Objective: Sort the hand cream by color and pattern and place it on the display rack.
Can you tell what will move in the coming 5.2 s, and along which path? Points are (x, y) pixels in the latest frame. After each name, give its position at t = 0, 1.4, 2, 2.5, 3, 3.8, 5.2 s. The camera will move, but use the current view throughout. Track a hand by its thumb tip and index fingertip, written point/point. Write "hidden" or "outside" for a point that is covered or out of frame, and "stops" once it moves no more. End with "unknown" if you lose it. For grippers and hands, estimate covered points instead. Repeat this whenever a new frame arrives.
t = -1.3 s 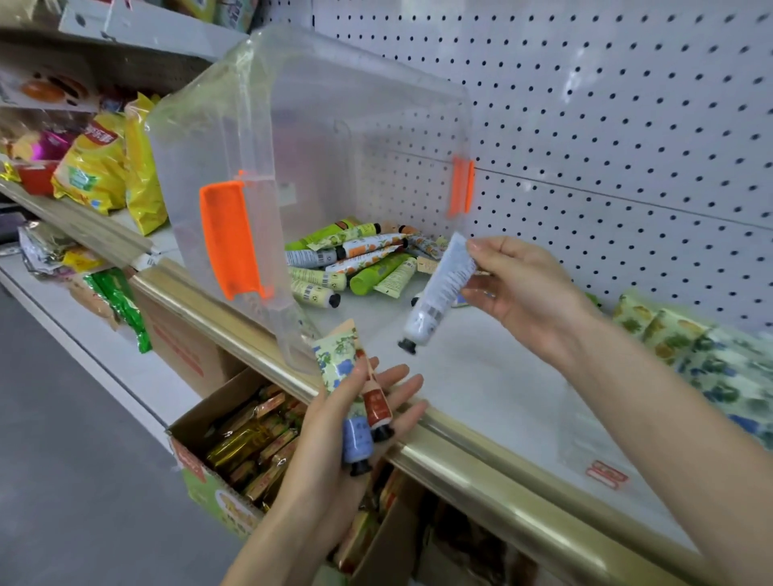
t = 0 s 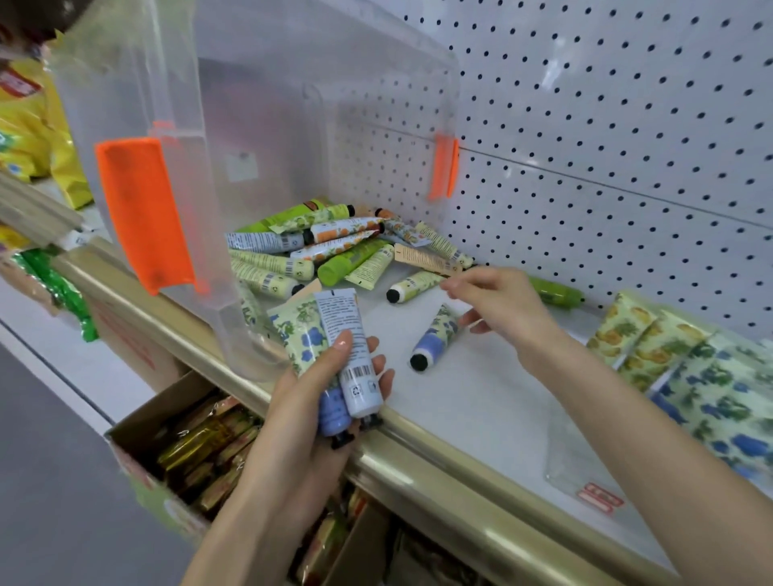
blue floral hand cream tube: (313, 360) (319, 361) (287, 337) (298, 329) (307, 326) (306, 342) (289, 346)
light blue orange-print hand cream tube: (350, 350) (378, 379) (356, 364) (367, 349) (376, 353) (381, 391) (363, 407)
blue floral hand cream tube: (436, 336) (354, 338) (326, 336) (334, 327) (344, 328) (337, 337) (314, 338)
pale green patterned hand cream tube: (414, 286) (414, 286) (414, 286) (420, 309) (445, 326) (371, 305) (350, 324)
strawberry hand cream tube: (423, 260) (423, 260) (423, 260) (423, 260) (423, 260) (423, 260) (428, 283)
left hand: (351, 340)/(364, 324) (377, 349)/(375, 325) (347, 354)/(359, 323) (354, 334)/(379, 325) (367, 333)/(384, 324) (360, 333)/(380, 316) (353, 332)/(368, 320)
right hand: (444, 278)/(440, 284) (340, 294)/(338, 266) (415, 276)/(405, 273) (409, 281)/(404, 295) (431, 325)/(448, 314) (373, 306)/(354, 293) (433, 281)/(430, 268)

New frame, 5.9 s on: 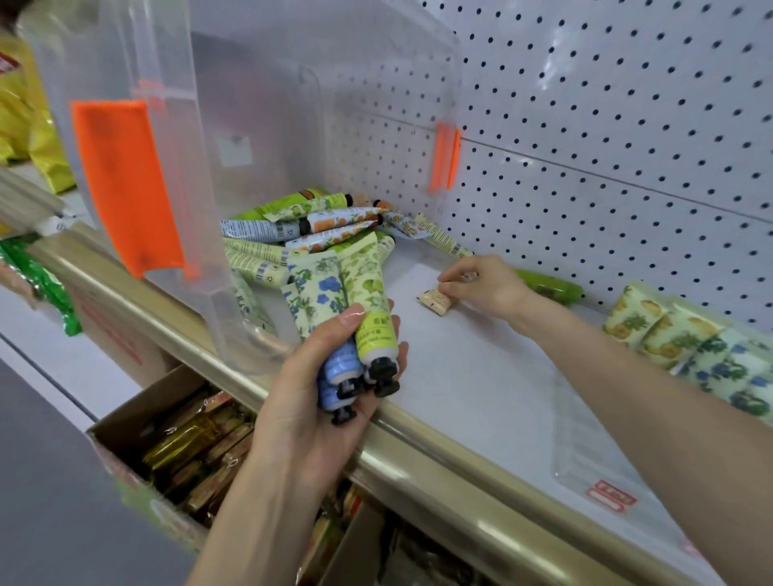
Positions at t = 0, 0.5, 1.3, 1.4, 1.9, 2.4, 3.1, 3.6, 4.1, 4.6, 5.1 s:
blue floral hand cream tube: (301, 324) (299, 330) (422, 472) (517, 524) outside outside hidden outside outside outside outside
light blue orange-print hand cream tube: (385, 385) (378, 392) (522, 582) outside outside hidden hidden hidden outside outside outside
blue floral hand cream tube: (326, 317) (318, 322) (453, 458) (549, 502) outside outside hidden outside outside outside outside
pale green patterned hand cream tube: (368, 304) (361, 309) (503, 441) (603, 484) outside outside hidden outside hidden outside outside
strawberry hand cream tube: (441, 298) (425, 321) (700, 307) outside outside outside outside outside stops
left hand: (361, 316)/(378, 295) (356, 320)/(376, 301) (513, 479)/(507, 416) (633, 535)/(596, 449) unknown
right hand: (437, 282)/(436, 278) (418, 331)/(421, 316) (748, 257)/(702, 195) outside outside outside outside outside unknown

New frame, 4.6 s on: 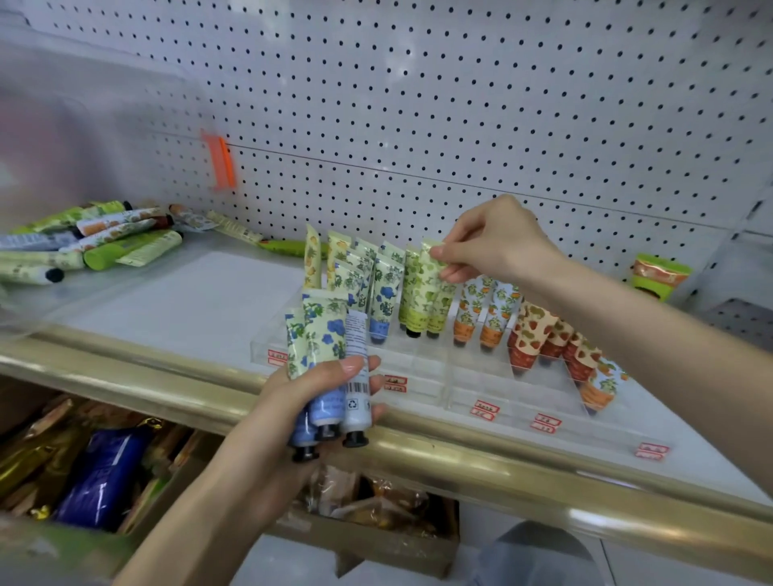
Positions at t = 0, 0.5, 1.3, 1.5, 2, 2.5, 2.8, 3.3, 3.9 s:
blue floral hand cream tube: (298, 369) (278, 364) (300, 381) (339, 383) (377, 413) (294, 427) (269, 423) (260, 417) (256, 415)
strawberry hand cream tube: hidden hidden hidden hidden hidden (316, 454) (296, 411) (285, 375) (282, 376)
light blue orange-print hand cream tube: (356, 375) (339, 367) (358, 391) (396, 399) (436, 452) (343, 425) (323, 413) (309, 406) (306, 401)
blue floral hand cream tube: (326, 356) (305, 349) (328, 371) (370, 381) (417, 414) (413, 282) (382, 297) (373, 314) (369, 315)
pale green patterned hand cream tube: (422, 290) (409, 299) (410, 312) stops
left hand: (380, 383)/(372, 355) (349, 371)/(354, 347) (364, 399)/(375, 369) (412, 423)/(422, 393) (469, 439)/(468, 419) (360, 439)/(371, 416) (338, 426)/(350, 389) (323, 419)/(332, 393) (317, 411)/(329, 387)
right hand: (431, 254)/(442, 259) (420, 268)/(426, 276) (428, 231)/(428, 233) (377, 307)/(381, 310) (437, 368)/(430, 354) (431, 244)/(440, 242) (391, 258)/(400, 262) (384, 277)/(389, 283) (389, 281)/(385, 283)

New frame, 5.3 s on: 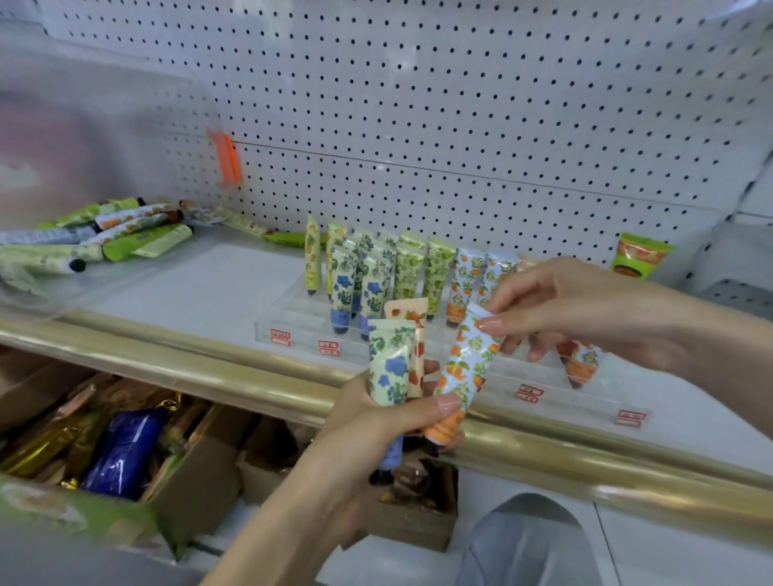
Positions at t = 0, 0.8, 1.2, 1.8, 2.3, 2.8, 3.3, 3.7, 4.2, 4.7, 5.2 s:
blue floral hand cream tube: (390, 387) (354, 387) (358, 389) (355, 383) (361, 373) (394, 339) (447, 341) (455, 333) (454, 342) (477, 349) (456, 331)
strawberry hand cream tube: (412, 338) (396, 367) (397, 366) (398, 356) (414, 338) (516, 287) (576, 300) (559, 308) (553, 308) (554, 308) (545, 329)
light blue orange-print hand cream tube: (465, 375) (466, 288) (464, 292) (463, 293) (480, 268) stops
left hand: (453, 399)/(444, 381) (406, 398)/(403, 377) (403, 382)/(404, 369) (401, 384)/(406, 367) (414, 376)/(412, 348) (447, 320)/(434, 321) (469, 313)/(473, 322) (485, 312)/(478, 307) (487, 323)/(475, 312) (509, 354)/(479, 318) (486, 338)/(456, 314)
right hand: (477, 337)/(484, 340) (474, 249)/(486, 256) (465, 256)/(476, 265) (462, 254)/(473, 260) (409, 281)/(423, 297) (545, 249)/(540, 254) (580, 254)/(593, 258) (565, 273)/(580, 280) (558, 276)/(563, 279) (574, 270)/(570, 272) (462, 273)/(483, 291)

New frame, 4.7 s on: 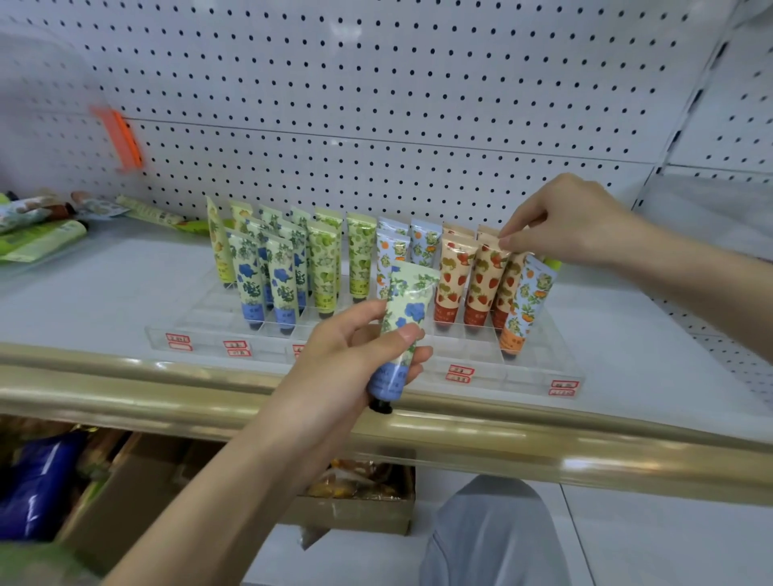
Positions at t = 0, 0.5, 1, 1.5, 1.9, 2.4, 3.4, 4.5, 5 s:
blue floral hand cream tube: (402, 332) (373, 315) (302, 284) (257, 276) (256, 291) (263, 291) (263, 291) hidden hidden
strawberry hand cream tube: (484, 279) (477, 302) (477, 302) (477, 302) (477, 302) (477, 302) hidden hidden hidden
large lime green tube: (193, 227) (193, 227) (193, 227) (193, 227) (193, 227) (193, 227) (227, 227) outside outside
left hand: (417, 338)/(394, 299) (379, 324)/(359, 297) (239, 349)/(228, 301) (222, 368)/(213, 314) (218, 370)/(211, 312) (136, 347)/(141, 285) (21, 257)/(36, 218) outside outside
right hand: (499, 235)/(496, 238) (354, 250)/(384, 269) (268, 229)/(294, 244) (229, 232)/(246, 248) (215, 251)/(230, 262) (165, 203)/(186, 212) (213, 233)/(226, 225) (59, 237)/(42, 230) (55, 254)/(50, 242)

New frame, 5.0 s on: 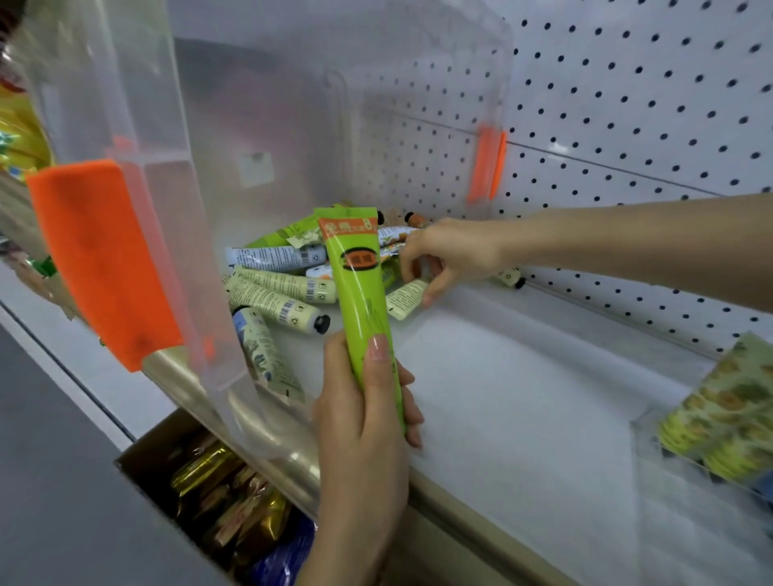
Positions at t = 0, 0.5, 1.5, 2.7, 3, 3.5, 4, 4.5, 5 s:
large lime green tube: (361, 302) (362, 304) (358, 291) (374, 301) (345, 309) (329, 319) (326, 315) (325, 315) (340, 321)
pale green patterned hand cream tube: (407, 296) (463, 280) (405, 307) (430, 391) (396, 280) (366, 268) (361, 270) (362, 268) (376, 271)
pale green patterned hand cream tube: (508, 277) (502, 271) (492, 261) (420, 303) (383, 310) (366, 306) (363, 305) (363, 306) (364, 299)
pair of light blue orange-print tubes: (390, 242) (390, 242) (390, 242) (390, 242) (390, 242) (362, 242) (356, 245) (384, 230) (487, 210)
left hand: (375, 338)/(393, 357) (380, 329)/(397, 327) (432, 338)/(417, 317) (461, 353)/(438, 319) (434, 331)/(407, 320) (411, 319)/(381, 312) (409, 315)/(377, 311) (408, 317)/(378, 312) (421, 320)/(383, 288)
right hand: (415, 304)/(406, 283) (462, 272)/(471, 298) (482, 272)/(486, 261) (418, 291)/(401, 273) (445, 206)/(448, 206) (390, 236)/(386, 234) (384, 240)/(377, 242) (421, 221)/(414, 213) (534, 181)/(513, 177)

